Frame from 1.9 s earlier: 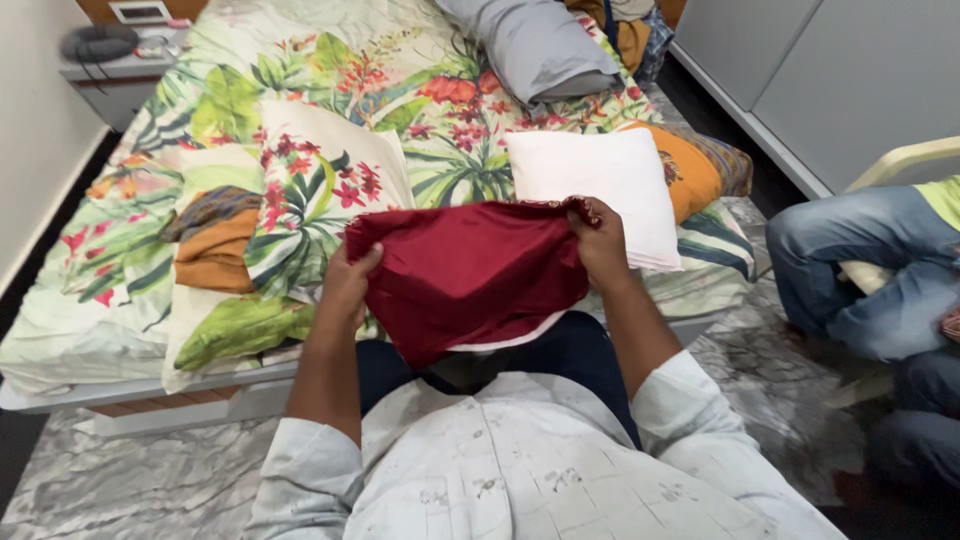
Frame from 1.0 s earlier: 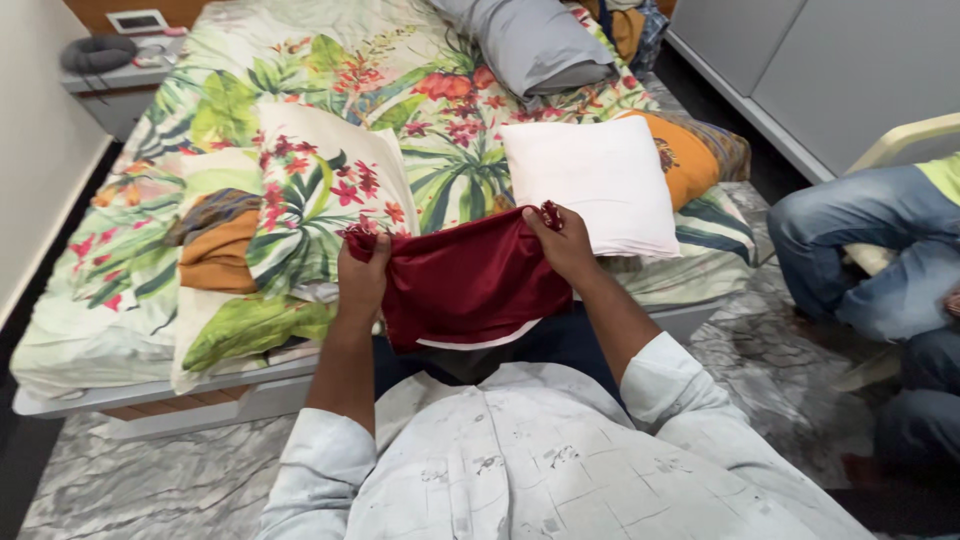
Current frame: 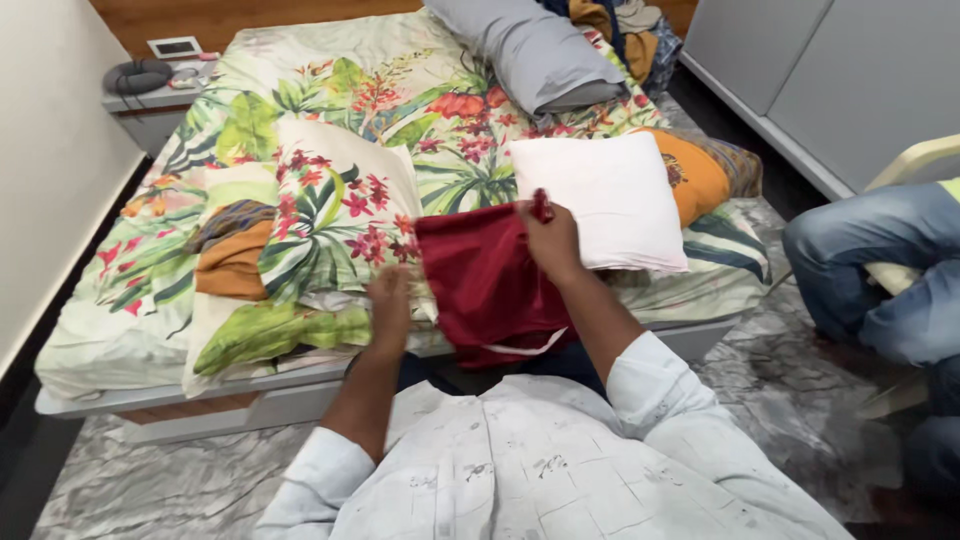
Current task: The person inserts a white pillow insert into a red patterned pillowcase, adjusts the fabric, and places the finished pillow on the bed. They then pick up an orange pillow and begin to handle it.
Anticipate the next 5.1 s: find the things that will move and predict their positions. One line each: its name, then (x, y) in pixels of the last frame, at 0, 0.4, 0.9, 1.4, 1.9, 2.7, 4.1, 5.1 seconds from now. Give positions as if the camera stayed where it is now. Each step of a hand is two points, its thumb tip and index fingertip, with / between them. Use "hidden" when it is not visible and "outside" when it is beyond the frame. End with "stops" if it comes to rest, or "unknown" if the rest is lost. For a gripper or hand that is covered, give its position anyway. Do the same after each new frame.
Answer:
red patterned pillowcase: (487, 282) (450, 294) (462, 317) (450, 310) (447, 307) (465, 307) (428, 323) (445, 303)
left hand: (402, 269)/(404, 271) (390, 284)/(422, 267) (387, 324)/(395, 288) (386, 296)/(395, 272) (392, 292)/(399, 271) (347, 317)/(349, 307) (387, 290)/(364, 247) (416, 338)/(387, 310)
right hand: (521, 206)/(521, 219) (399, 402)/(372, 361) (404, 357)/(394, 314) (399, 316)/(414, 266) (396, 329)/(378, 308) (526, 223)/(532, 211) (466, 345)/(468, 308) (491, 331)/(488, 326)

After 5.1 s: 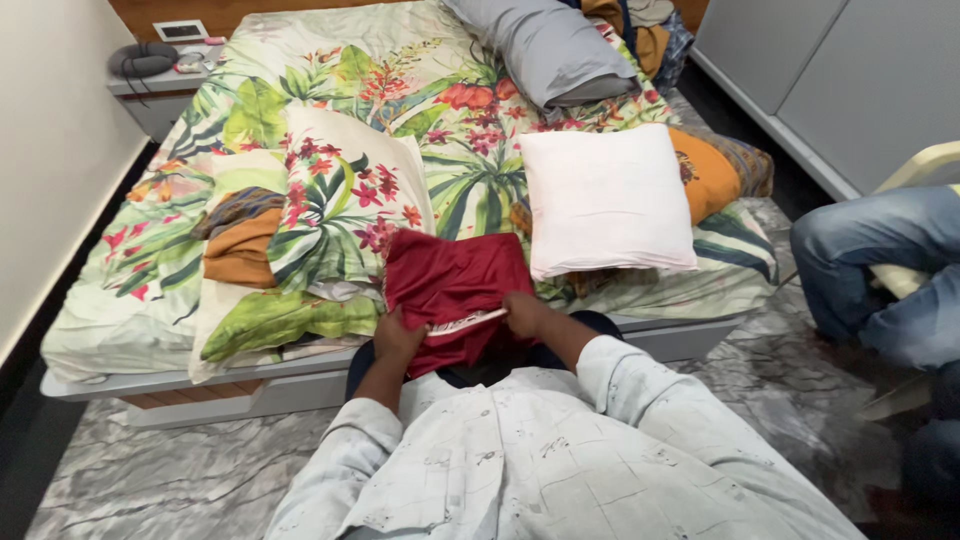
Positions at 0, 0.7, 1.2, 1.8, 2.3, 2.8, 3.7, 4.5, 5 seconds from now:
red patterned pillowcase: (458, 294) (462, 297) (453, 302) (448, 277) (438, 270) (429, 246) (443, 251) (438, 273) (444, 276)
white pillow insert: (607, 199) (611, 197) (577, 232) (518, 332) (520, 328) (535, 292) (515, 326) (520, 330) (531, 328)
left hand: (428, 328)/(399, 299) (413, 334)/(410, 329) (414, 317)/(405, 315) (432, 297)/(422, 289) (404, 242)/(394, 243) (418, 186)/(414, 191) (423, 273)/(422, 255) (424, 326)/(424, 303) (438, 313)/(436, 298)
right hand: (504, 322)/(501, 317) (607, 214)/(603, 221) (585, 239)/(584, 233) (549, 287)/(575, 287) (554, 286)/(565, 270) (608, 233)/(585, 231) (559, 267)/(556, 266) (566, 269)/(564, 272) (488, 345)/(488, 306)

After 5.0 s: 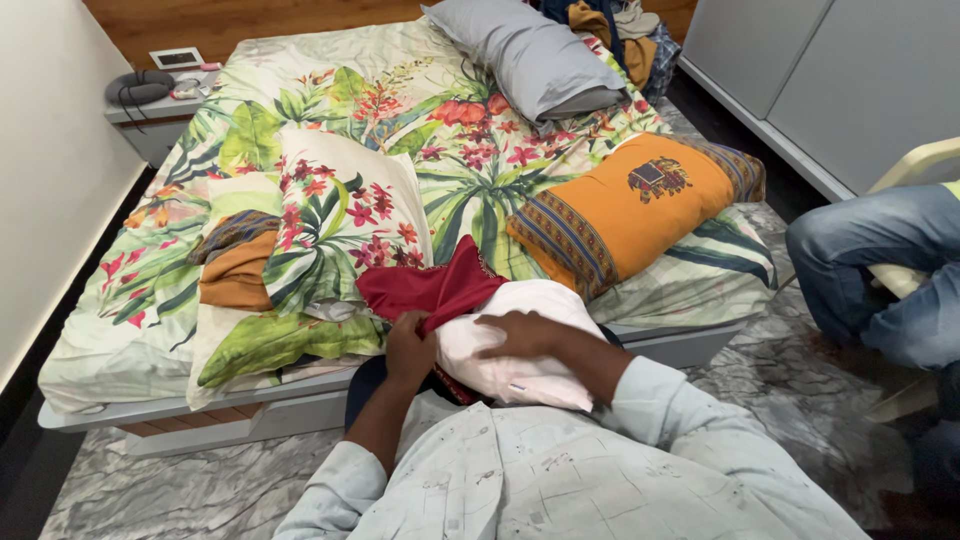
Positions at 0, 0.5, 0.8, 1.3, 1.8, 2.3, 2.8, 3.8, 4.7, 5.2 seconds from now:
red patterned pillowcase: (435, 293) (444, 292) (445, 268) (451, 240) (456, 242) (508, 272) (509, 268) (487, 278) (466, 276) (462, 281)
white pillow insert: (521, 342) (540, 337) (535, 325) (517, 306) (519, 335) (527, 341) (529, 334) (499, 352) stops
left hand: (430, 330)/(427, 315) (465, 335)/(466, 318) (479, 305)/(469, 274) (473, 315)/(448, 278) (510, 320)/(504, 286) (474, 371)/(468, 336) (432, 322)/(423, 310) (453, 334)/(449, 297) (439, 308)/(439, 298) (450, 301)/(435, 289)
right hand: (480, 360)/(479, 321) (485, 364)/(484, 350) (487, 322)/(487, 300) (500, 278)/(498, 262) (503, 256)/(505, 245) (572, 255)/(555, 260) (550, 280)/(546, 290) (456, 311)/(452, 276) (472, 282)/(460, 268) (443, 298)/(429, 289)

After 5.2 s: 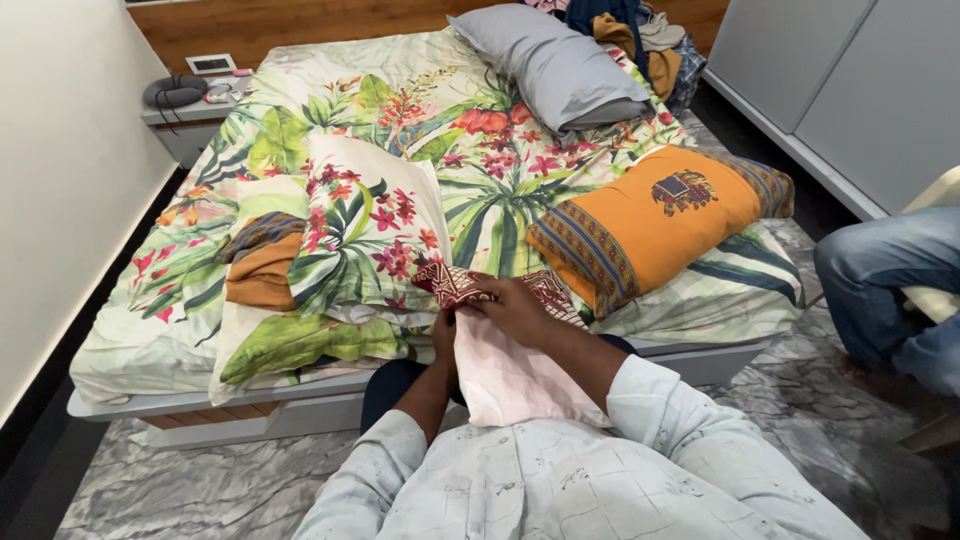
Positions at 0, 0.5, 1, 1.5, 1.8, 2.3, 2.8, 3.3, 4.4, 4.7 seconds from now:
red patterned pillowcase: (487, 289) (488, 307) (513, 324) (511, 309) (509, 280) (506, 336) (507, 323) (492, 305) (511, 288) (505, 318)
white pillow insert: (519, 366) (523, 372) (545, 378) (525, 363) (505, 341) (521, 384) (524, 370) (482, 205) (514, 235) (503, 253)
left hand: (474, 309)/(459, 296) (433, 319)/(456, 312) (458, 323)/(483, 315) (393, 302)/(415, 293) (393, 282)/(406, 275) (431, 377)/(432, 356) (421, 348)/(426, 356) (388, 264)/(396, 264) (415, 261)/(410, 262) (417, 278)/(415, 272)
right hand: (470, 306)/(456, 297) (507, 343)/(504, 294) (601, 338)/(589, 332) (606, 317)/(591, 311) (602, 269)/(592, 263) (571, 348)/(570, 349) (577, 332)/(565, 333) (596, 195)/(580, 211) (613, 220)/(606, 218) (597, 232)/(588, 229)

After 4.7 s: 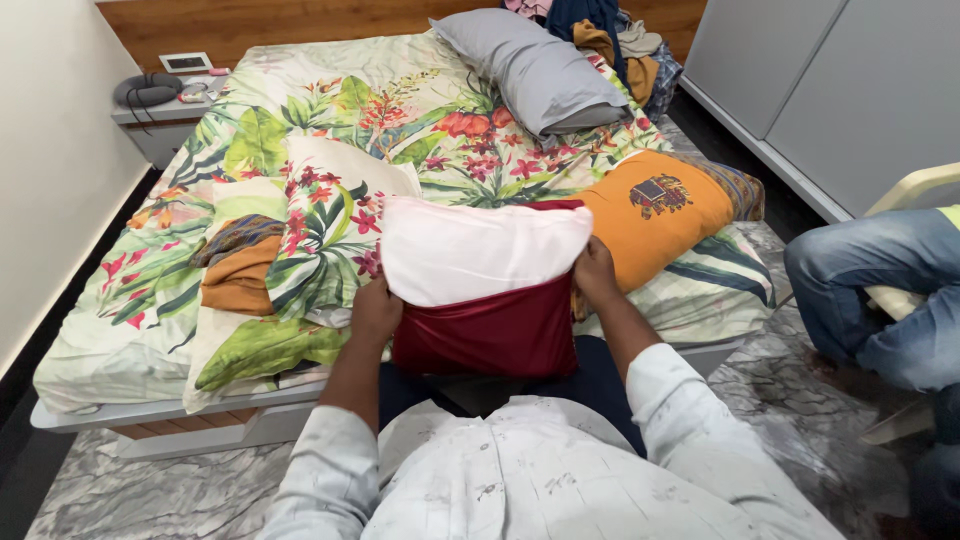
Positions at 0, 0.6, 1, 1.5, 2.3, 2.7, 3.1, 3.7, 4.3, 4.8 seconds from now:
red patterned pillowcase: (486, 322) (515, 311) (522, 327) (488, 297) (491, 313) (512, 305) (518, 309) (502, 312) (487, 312) (502, 303)
white pillow insert: (483, 258) (511, 281) (503, 274) (519, 302) (505, 341) (497, 346) (492, 353) (486, 379) (469, 364) (493, 340)
left hand: (396, 284)/(394, 278) (429, 320)/(422, 306) (459, 331)/(457, 305) (463, 332)/(443, 310) (465, 336)/(460, 318) (507, 292)/(505, 275) (511, 296)/(505, 284) (518, 313)/(517, 307) (436, 351)/(420, 320) (442, 308)/(455, 286)
right hand: (575, 236)/(567, 233) (606, 238)/(596, 238) (603, 259)/(602, 250) (497, 327)/(503, 303) (497, 394)/(489, 350) (509, 388)/(487, 375) (492, 390)/(473, 359) (500, 335)/(510, 320) (501, 331)/(515, 312) (479, 348)/(478, 327)

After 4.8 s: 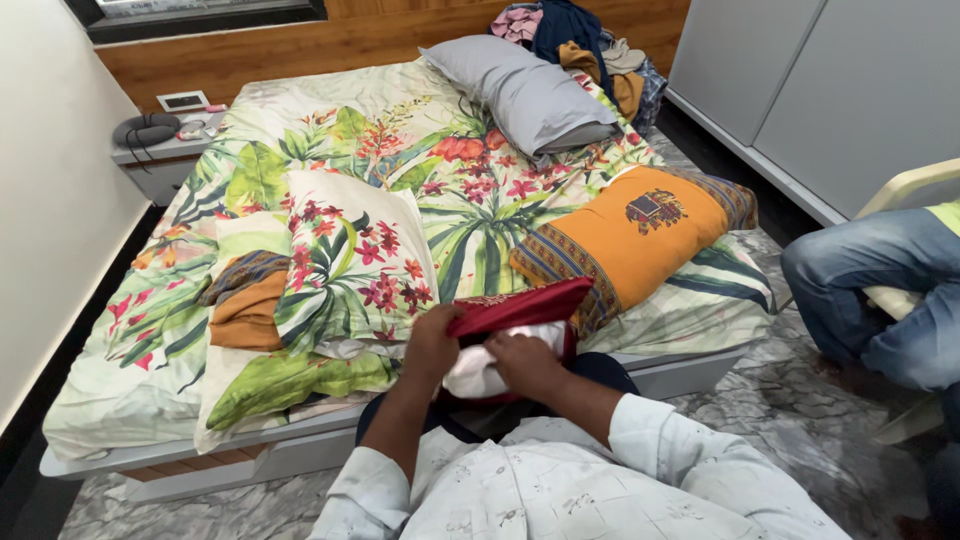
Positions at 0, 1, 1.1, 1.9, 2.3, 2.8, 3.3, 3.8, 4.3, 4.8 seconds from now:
red patterned pillowcase: (510, 322) (494, 320) (498, 319) (522, 275) (509, 328) (482, 349) (507, 385) (486, 331) (503, 360) (501, 363)
white pillow insert: (502, 360) (513, 347) (514, 349) (507, 290) (515, 330) (482, 341) (484, 317) (473, 310) (485, 359) (492, 358)
left hand: (450, 330)/(462, 308) (469, 355)/(477, 334) (475, 349)/(483, 334) (415, 325)/(402, 296) (487, 371)/(474, 334) (468, 372)/(461, 348) (440, 359)/(446, 359) (404, 327)/(418, 319) (475, 356)/(480, 341) (479, 364)/(487, 353)
right hand: (489, 369)/(487, 348) (481, 368)/(480, 349) (483, 358)/(487, 346) (480, 277)/(516, 247) (483, 332)/(505, 297) (481, 350)/(490, 330) (542, 326)/(540, 338) (544, 285)/(556, 268) (482, 359)/(483, 347) (488, 359)/(491, 353)

